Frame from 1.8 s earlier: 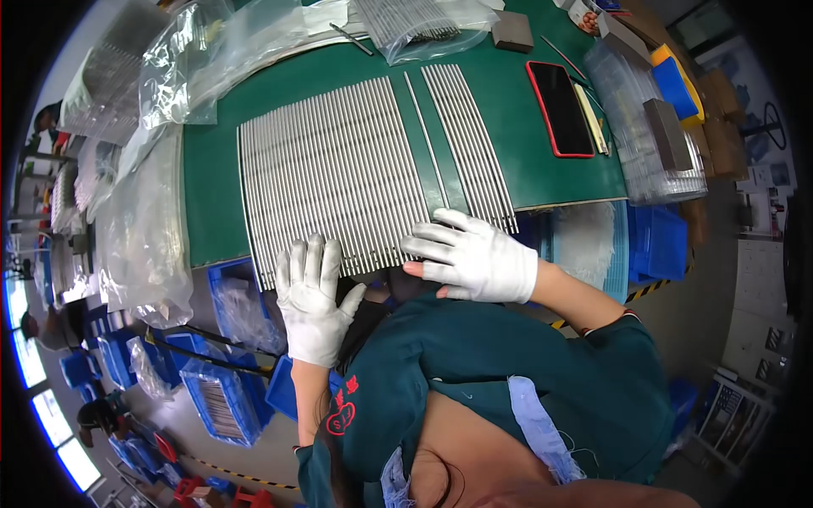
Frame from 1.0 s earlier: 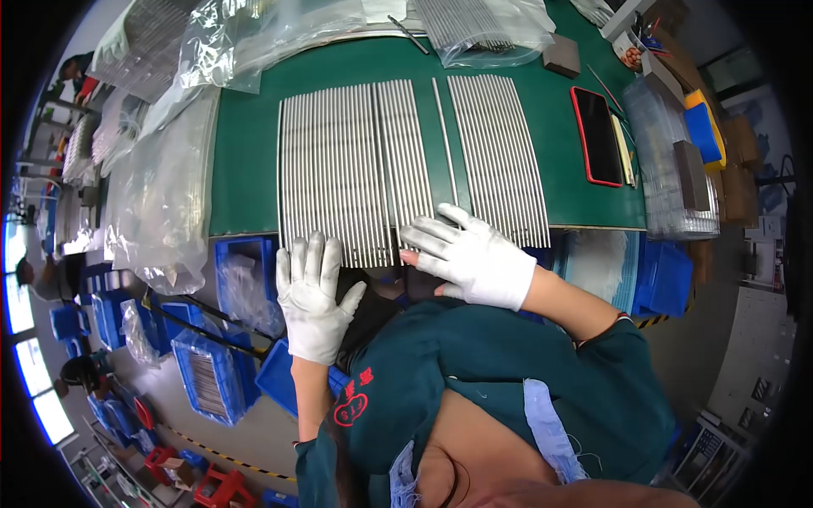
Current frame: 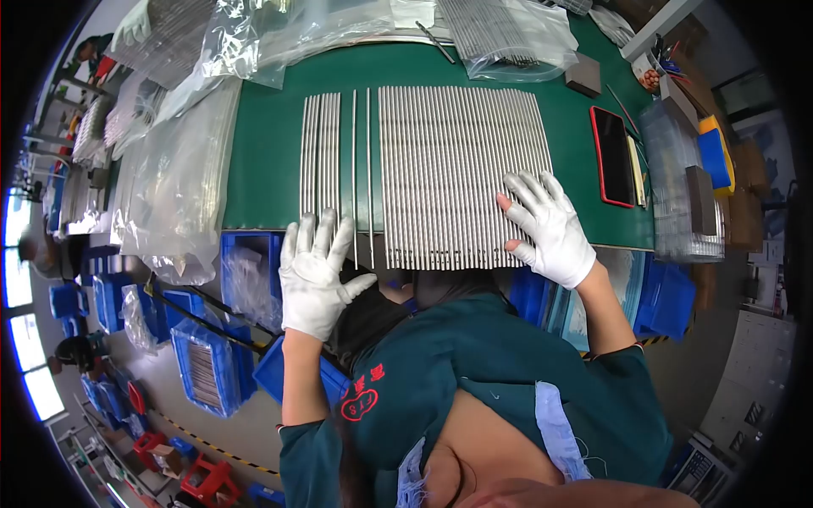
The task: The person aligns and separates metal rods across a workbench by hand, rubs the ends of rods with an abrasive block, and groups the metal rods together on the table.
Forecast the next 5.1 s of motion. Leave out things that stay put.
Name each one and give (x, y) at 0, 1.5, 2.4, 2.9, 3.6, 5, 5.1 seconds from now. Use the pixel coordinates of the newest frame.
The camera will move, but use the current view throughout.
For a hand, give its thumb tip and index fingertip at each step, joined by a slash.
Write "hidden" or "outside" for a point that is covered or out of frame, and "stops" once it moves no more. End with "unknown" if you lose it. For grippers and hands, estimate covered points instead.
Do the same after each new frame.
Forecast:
row of metal rods: (432, 175) (430, 170) (449, 166) (437, 169) (428, 173) stops
left hand: (365, 279)/(347, 217) (368, 238)/(332, 178) (489, 284)/(494, 204) (519, 286)/(531, 212) (528, 292)/(547, 225) (358, 294)/(320, 234) (373, 292)/(334, 228)
right hand: (504, 247)/(501, 196) (544, 143)/(552, 111) (553, 141)/(556, 115) (568, 141)/(572, 113) (587, 150)/(593, 114) (527, 195)/(529, 153) (504, 213)/(501, 164)

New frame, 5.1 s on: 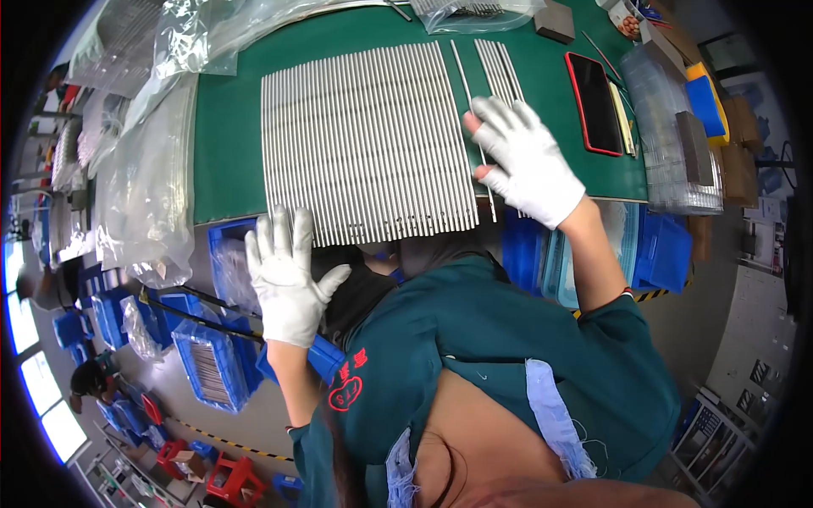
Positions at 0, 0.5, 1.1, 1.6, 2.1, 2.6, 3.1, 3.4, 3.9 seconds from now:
row of metal rods: (387, 140) (386, 141) (370, 144) (401, 135) (421, 127) (418, 127) (423, 129) (426, 130) (419, 130)
single metal rod: hidden hidden hidden hidden hidden hidden hidden (420, 122) (408, 78)
left hand: (347, 267)/(298, 206) (349, 266)/(303, 205) (408, 271)/(400, 211) (360, 251)/(317, 180) (454, 243)/(448, 154) (443, 213)/(433, 141) (453, 236)/(444, 167) (451, 239)/(444, 166) (415, 82)/(428, 65)
right hand: (476, 169)/(467, 117) (444, 254)/(427, 181) (459, 241)/(441, 176) (490, 199)/(481, 135) (471, 216)/(448, 152) (438, 151)/(413, 100) (413, 45)/(407, 40) (393, 42)/(406, 37) outside

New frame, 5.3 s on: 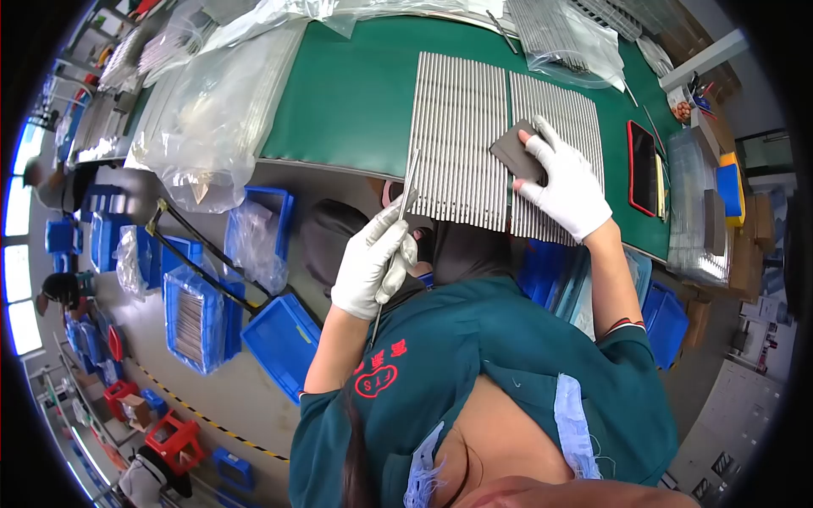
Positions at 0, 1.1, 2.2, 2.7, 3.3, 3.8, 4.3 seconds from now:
single metal rod: (398, 231) (419, 222) (415, 233) (406, 216) (418, 230) (418, 226) (416, 216)
gray abrasive block: (518, 152) (473, 181) (450, 181) (492, 151) (453, 175) (459, 173) (488, 158)
left hand: (397, 223)/(407, 202) (419, 219)/(430, 198) (449, 224)/(450, 230) (398, 206)/(417, 184) (447, 221)/(455, 227) (445, 217)/(450, 231) (411, 207)/(419, 190)
right hand: (522, 182)/(528, 130) (495, 210)/(465, 187) (466, 216)/(437, 188) (497, 193)/(484, 147) (474, 211)/(447, 184) (481, 207)/(450, 180) (501, 198)/(483, 162)

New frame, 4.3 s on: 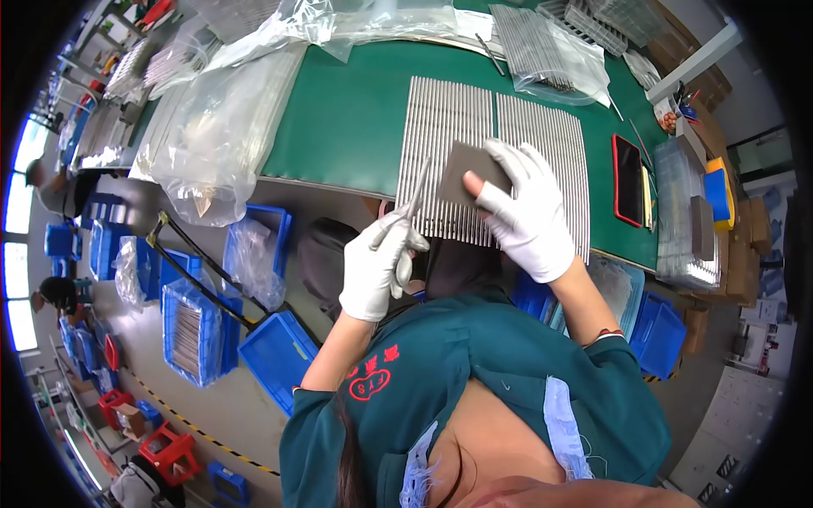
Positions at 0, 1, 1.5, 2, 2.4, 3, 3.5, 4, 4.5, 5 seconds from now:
single metal rod: (405, 232) (392, 233) (405, 235) (401, 236) (410, 236) (394, 238) (403, 236) (407, 237) (402, 238) (415, 261)
gray abrasive block: (473, 177) (481, 188) (453, 198) (471, 190) (452, 189) (471, 183) (446, 193) (453, 192) (465, 187) (434, 206)
left hand: (401, 223)/(409, 208) (390, 221)/(394, 203) (415, 233)/(416, 228) (400, 222)/(406, 208) (427, 239)/(427, 232) (391, 221)/(391, 197) (424, 233)/(423, 228) (411, 227)/(413, 215) (394, 222)/(409, 209) (423, 238)/(434, 234)
right hand: (484, 214)/(465, 180) (488, 228)/(476, 189) (465, 224)/(441, 202) (482, 225)/(464, 194) (464, 220)/(440, 192) (479, 224)/(462, 188) (462, 222)/(432, 198) (469, 231)/(443, 199) (477, 219)/(454, 191) (454, 237)/(421, 217)

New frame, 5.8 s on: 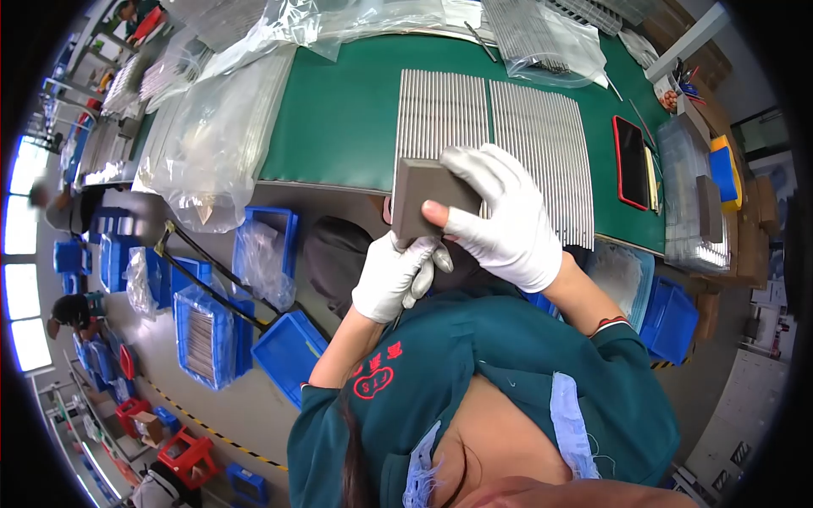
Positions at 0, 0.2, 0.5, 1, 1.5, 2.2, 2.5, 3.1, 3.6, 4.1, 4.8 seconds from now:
row of metal rods: (495, 140) (495, 140) (495, 140) (495, 140) (504, 135) (490, 117) (487, 117) (488, 117) (500, 127) (482, 129) (489, 129)
single metal rod: (413, 257) (409, 245) (378, 238) (342, 259) (365, 166) (397, 136) (394, 130) (362, 136) (363, 118) (362, 122) hidden
gray abrasive block: (434, 198) (453, 197) (496, 165) (618, 80) (623, 90) stops
left hand: (429, 233)/(437, 244) (410, 227)/(423, 215) (373, 220)/(386, 195) (341, 230)/(335, 206) (375, 117)/(370, 106) (414, 138)/(400, 107) (461, 221)/(446, 147) (485, 233)/(484, 157) (422, 185)/(405, 124) (417, 181)/(404, 127) (464, 243)/(462, 170)
right hand: (455, 230)/(422, 209) (467, 224)/(439, 205) (511, 205)/(491, 171) (615, 82)/(632, 69) (532, 191)/(527, 141) (520, 197)/(508, 144) (516, 212)/(502, 152) (523, 214)/(515, 154) (541, 225)/(529, 169) (496, 231)/(477, 171) (536, 264)/(539, 194)

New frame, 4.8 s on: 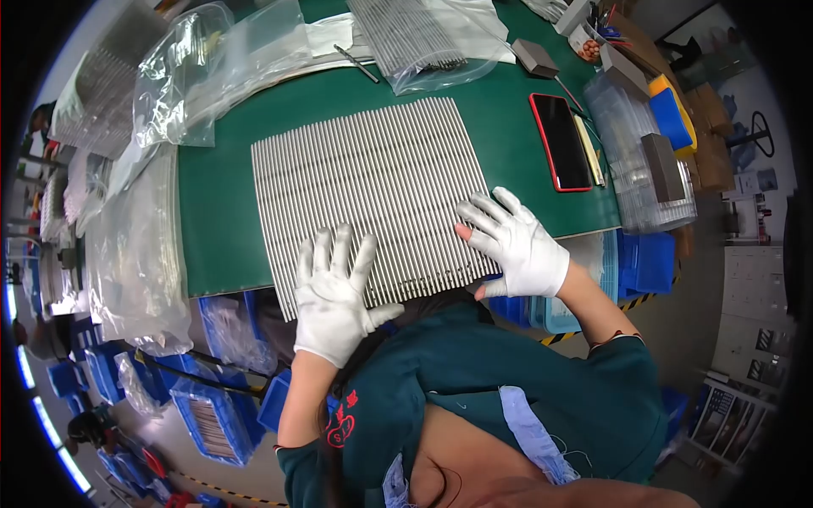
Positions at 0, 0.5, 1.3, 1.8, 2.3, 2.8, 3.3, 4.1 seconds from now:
row of metal rods: (372, 201) (375, 201) (384, 197) (388, 195) (397, 197) (415, 192) (411, 193) (386, 201)
left hand: (395, 305)/(368, 235) (434, 297)/(414, 227) (372, 317)/(342, 258) unknown
right hand: (477, 301)/(460, 227) (443, 300)/(424, 230) (505, 300)/(499, 228) (469, 308)/(455, 241) (435, 314)/(411, 253) (380, 328)/(351, 266) (356, 326)/(332, 255) (420, 311)/(408, 222)

